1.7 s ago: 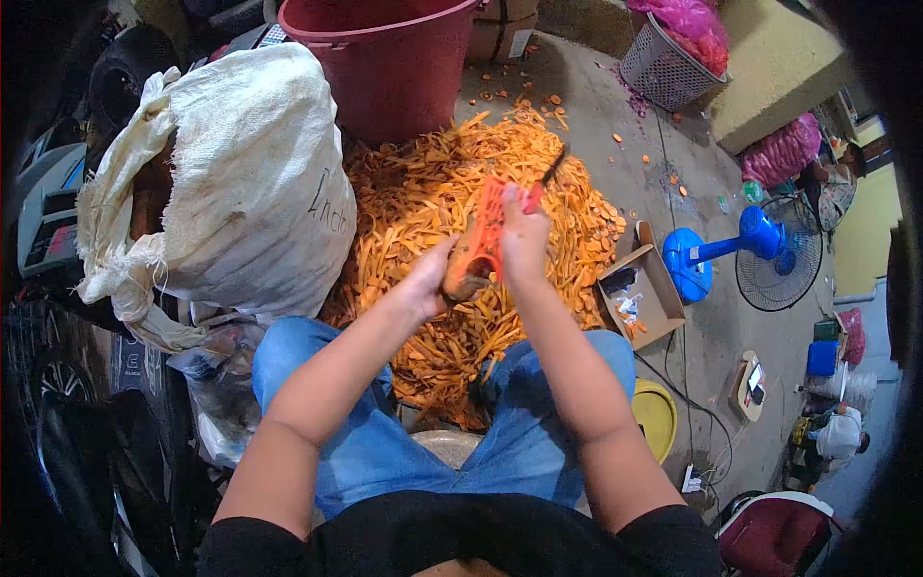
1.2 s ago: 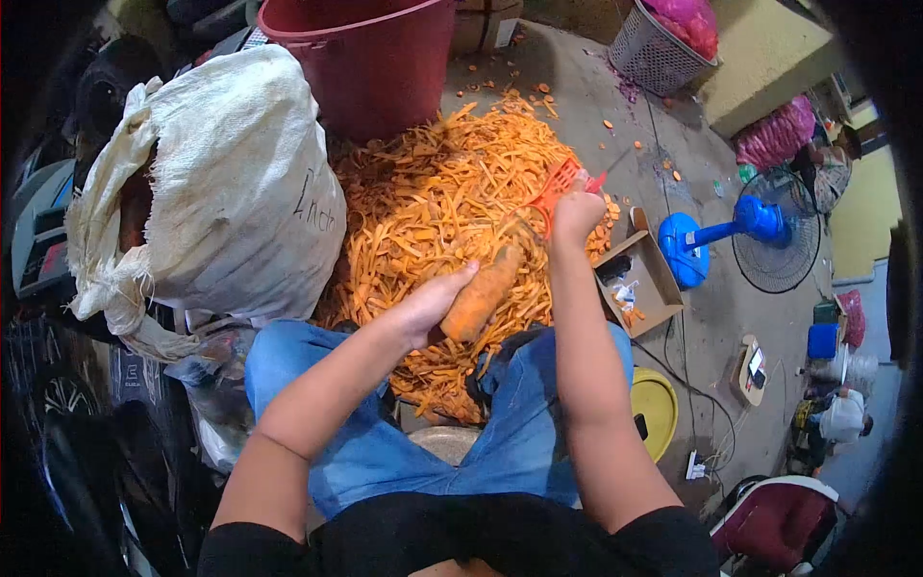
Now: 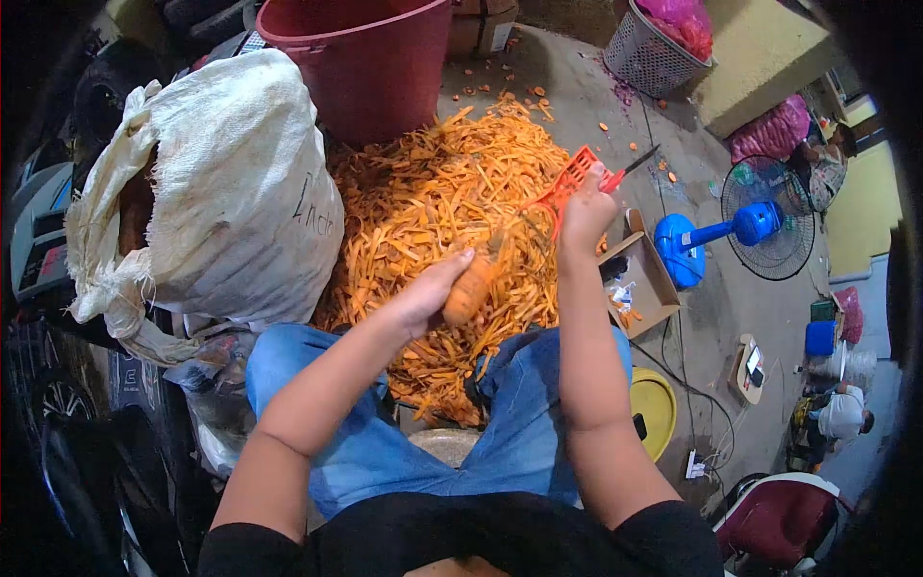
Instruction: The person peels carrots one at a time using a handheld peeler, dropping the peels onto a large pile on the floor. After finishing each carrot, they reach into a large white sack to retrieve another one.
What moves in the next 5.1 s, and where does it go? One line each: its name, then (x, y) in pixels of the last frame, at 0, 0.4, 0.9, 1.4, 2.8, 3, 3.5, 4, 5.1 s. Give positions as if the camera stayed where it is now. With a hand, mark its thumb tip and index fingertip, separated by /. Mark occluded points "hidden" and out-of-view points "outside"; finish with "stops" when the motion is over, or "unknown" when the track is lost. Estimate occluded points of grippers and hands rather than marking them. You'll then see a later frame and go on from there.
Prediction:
orange carrot: (472, 286) (464, 281) (462, 279) (456, 277) (478, 283) (456, 276) (454, 263) (463, 270) (455, 260)
red-orange plastic peeler: (564, 190) (503, 203) (496, 207) (464, 230) (552, 195) (463, 237) (481, 225) (509, 204) (504, 208)
red-handled knife: (625, 172) (548, 180) (538, 182) (503, 187) (611, 175) (521, 193) (548, 189) (576, 175) (570, 174)
left hand: (471, 248)/(494, 274) (457, 239)/(480, 252) (451, 234)/(470, 242) (452, 231)/(478, 249) (471, 250)/(492, 268) (448, 224)/(479, 237) (452, 227)/(477, 241) (457, 233)/(486, 250) (452, 227)/(479, 242)
right hand: (600, 165)/(585, 178) (539, 166)/(535, 177) (532, 170)/(528, 184) (483, 193)/(487, 201) (581, 171)/(567, 179) (496, 192)/(488, 204) (517, 186)/(508, 195) (544, 171)/(533, 178) (540, 171)/(530, 184)

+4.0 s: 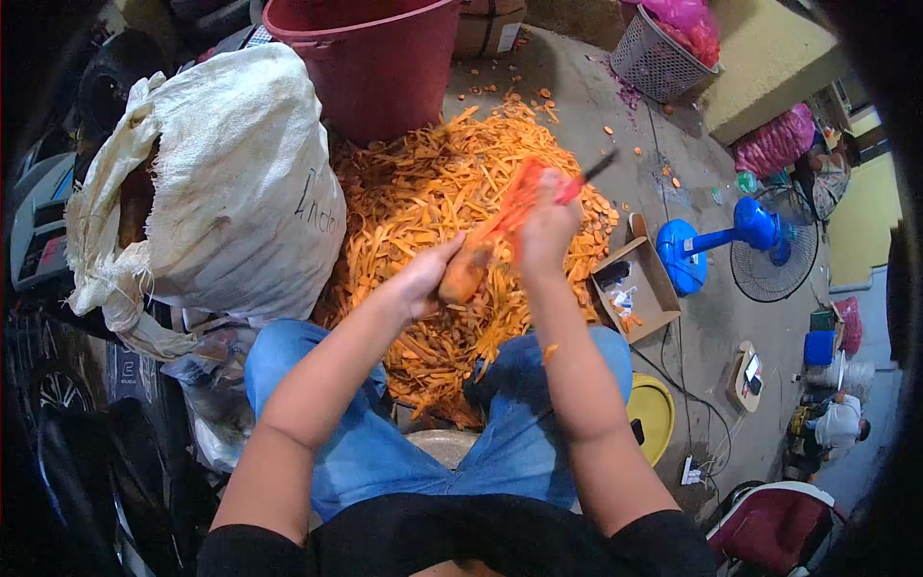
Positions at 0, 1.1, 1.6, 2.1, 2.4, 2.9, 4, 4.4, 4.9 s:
orange carrot: (466, 271) (457, 262) (466, 265) (466, 264) (470, 278) (429, 226) (427, 202) (434, 202) (440, 239)
red-orange plastic peeler: (513, 206) (508, 210) (541, 199) (543, 197) (507, 201) (495, 237) (476, 259) (473, 264) (502, 249)
red-handled knife: (583, 179) (576, 177) (606, 176) (610, 176) (560, 181) (496, 182) (455, 215) (449, 218) (510, 204)
left hand: (460, 234)/(489, 252) (455, 228)/(482, 244) (459, 236)/(483, 249) (465, 238)/(490, 253) (463, 240)/(490, 261) (447, 228)/(447, 212) (446, 236)/(436, 201) (450, 237)/(437, 200) (449, 263)/(453, 220)
right hand: (550, 174)/(538, 180) (546, 174)/(536, 187) (572, 171)/(555, 182) (580, 169)/(563, 182) (545, 168)/(532, 176) (501, 190)/(512, 199) (486, 232)/(490, 227) (482, 236)/(485, 225) (501, 214)/(509, 219)

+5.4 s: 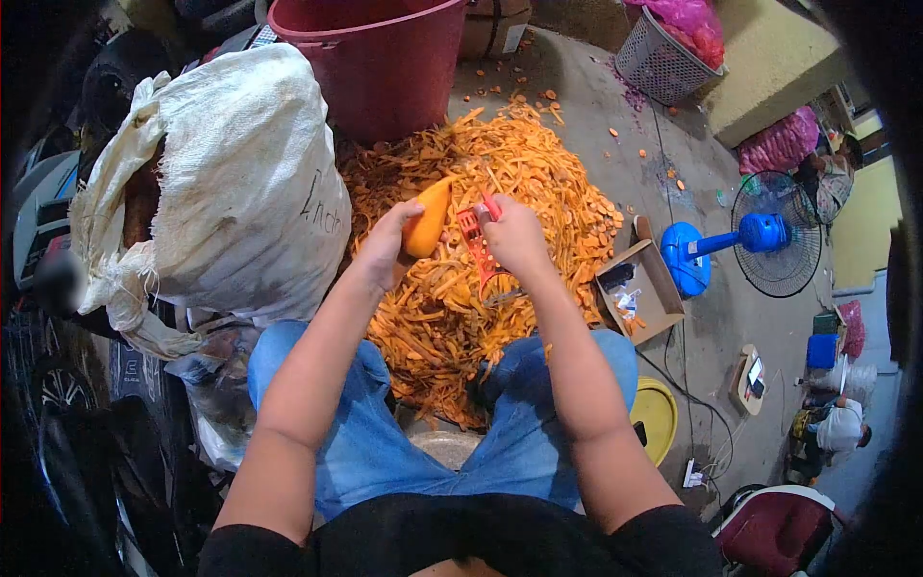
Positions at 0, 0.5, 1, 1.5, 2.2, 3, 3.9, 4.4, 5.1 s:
orange carrot: (428, 216) (427, 215) (435, 211) (431, 226) (435, 218) (432, 248) (442, 237) (418, 212) (447, 268)
red-orange plastic peeler: (479, 251) (471, 261) (474, 267) (482, 264) (465, 273) (485, 290) (471, 260) (462, 267) (485, 277)
red-handled knife: (487, 201) (454, 211) (451, 219) (476, 221) (448, 225) (472, 247) (488, 188) (437, 225) (477, 242)
left hand: (419, 204)/(437, 202) (437, 220)/(441, 211) (443, 241)/(436, 216) (447, 251)/(444, 222) (444, 247)/(432, 220) (445, 245)/(461, 243) (450, 258)/(436, 222) (429, 240)/(424, 213) (461, 301)/(463, 266)
right hand: (486, 218)/(490, 215) (481, 232)/(485, 225) (477, 236)/(485, 231) (473, 232)/(476, 237) (459, 237)/(470, 241) (481, 262)/(491, 264) (470, 208)/(469, 216) (463, 238)/(471, 235) (483, 254)/(491, 255)

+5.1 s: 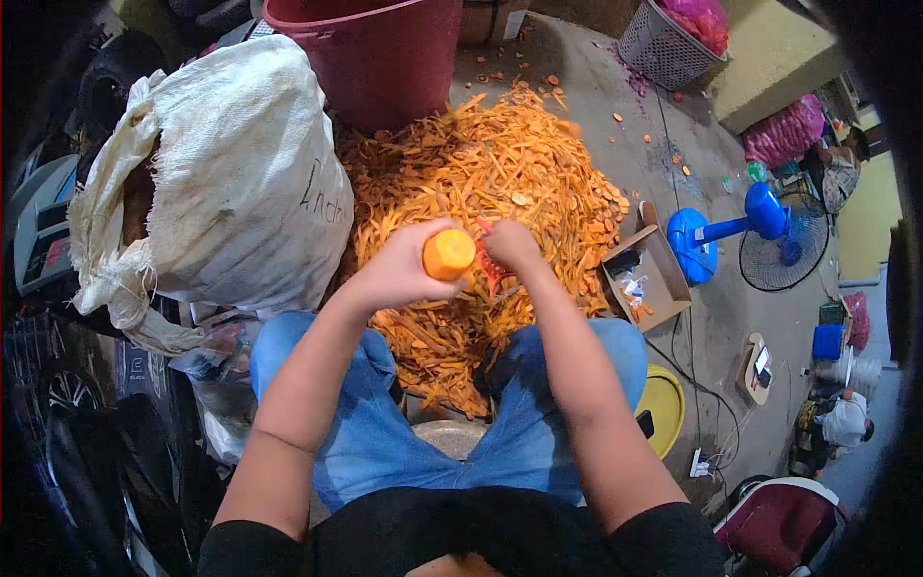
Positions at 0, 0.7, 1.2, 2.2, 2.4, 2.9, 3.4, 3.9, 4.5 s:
orange carrot: (448, 254) (187, 28) hidden hidden hidden hidden hidden hidden hidden
orange carrot: hidden hidden hidden (398, 187) (486, 229) (442, 221) (458, 240) (453, 251) (466, 251)
red-orange plastic peeler: (489, 264) (484, 251) (480, 257) (484, 234) (512, 242) (515, 196) (512, 197) (460, 225) (545, 181)
red-handled knife: (480, 228) (474, 206) (462, 212) (488, 191) (510, 179) (570, 148) (572, 155) (518, 171) (610, 158)
left hand: (463, 288)/(465, 252) (197, 41)/(199, 28) (177, 199)/(195, 201) (313, 234)/(363, 227) (449, 258)/(483, 226) (423, 197)/(463, 226) (447, 210)/(474, 223) (432, 212)/(463, 216) (455, 227)/(482, 242)
right hand: (487, 240)/(495, 241) (482, 225)/(487, 221) (472, 230)/(480, 227) (480, 204)/(485, 208) (489, 188)/(487, 192) (537, 151)/(523, 163) (536, 155)/(524, 170) (488, 177)/(481, 195) (580, 154)/(564, 169)

